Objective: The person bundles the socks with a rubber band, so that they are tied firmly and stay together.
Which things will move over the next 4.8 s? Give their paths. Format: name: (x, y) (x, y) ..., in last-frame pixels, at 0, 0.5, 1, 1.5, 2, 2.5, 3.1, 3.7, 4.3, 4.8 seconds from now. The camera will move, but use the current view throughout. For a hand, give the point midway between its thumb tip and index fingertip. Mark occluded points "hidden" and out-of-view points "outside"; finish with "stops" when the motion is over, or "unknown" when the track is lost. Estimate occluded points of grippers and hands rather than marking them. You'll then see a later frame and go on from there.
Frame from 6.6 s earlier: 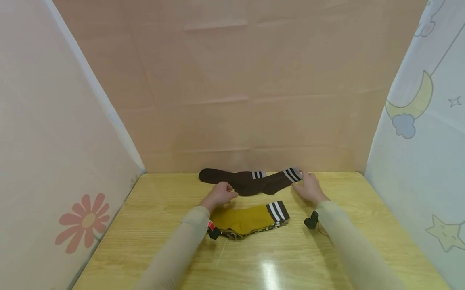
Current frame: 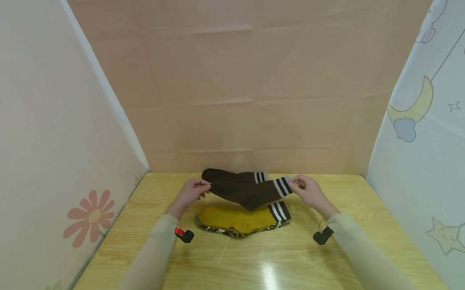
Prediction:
brown sock with striped gray cuff: (251, 194) (246, 200) (244, 203) (242, 210) (242, 215) stops
left hand: (213, 188) (207, 192) (203, 195) (201, 202) (201, 209) (203, 211) (205, 212) (207, 210) (208, 210) (206, 195)
right hand: (295, 186) (292, 190) (289, 196) (287, 202) (286, 207) (286, 209) (287, 212) (289, 212) (289, 208) (284, 194)

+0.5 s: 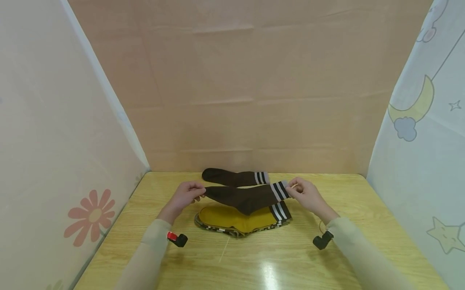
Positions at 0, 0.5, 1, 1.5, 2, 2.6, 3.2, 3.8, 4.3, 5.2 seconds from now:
brown sock with striped gray cuff: (246, 199) (245, 203) (242, 209) (242, 215) stops
left hand: (207, 192) (203, 195) (201, 202) (201, 208) (203, 210) (206, 212) (207, 210) (209, 210) (206, 195) (204, 179)
right hand: (292, 190) (289, 195) (287, 201) (287, 206) (287, 209) (287, 212) (289, 212) (290, 208) (284, 194) (271, 180)

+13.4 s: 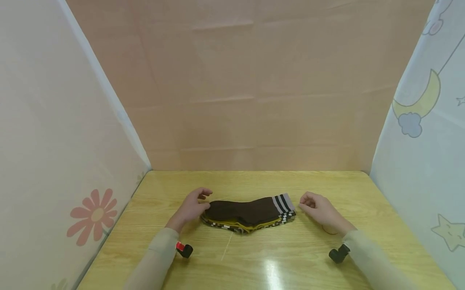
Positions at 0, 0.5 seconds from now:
left hand: (214, 200) (251, 198)
right hand: (305, 207) (321, 212)

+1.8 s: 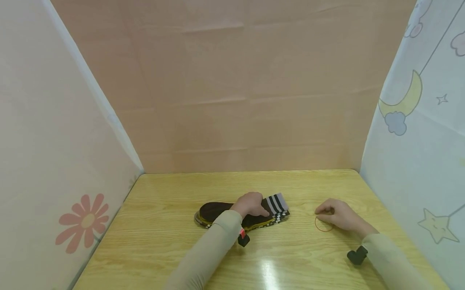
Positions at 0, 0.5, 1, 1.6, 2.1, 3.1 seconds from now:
thin rubber band: (324, 224) (324, 224) (324, 223) (325, 220) (314, 210) (295, 200)
left hand: (269, 214) (270, 212) (270, 212) (274, 213) (274, 213) (275, 203)
right hand: (322, 217) (323, 218) (323, 217) (323, 211) (313, 200) (298, 191)

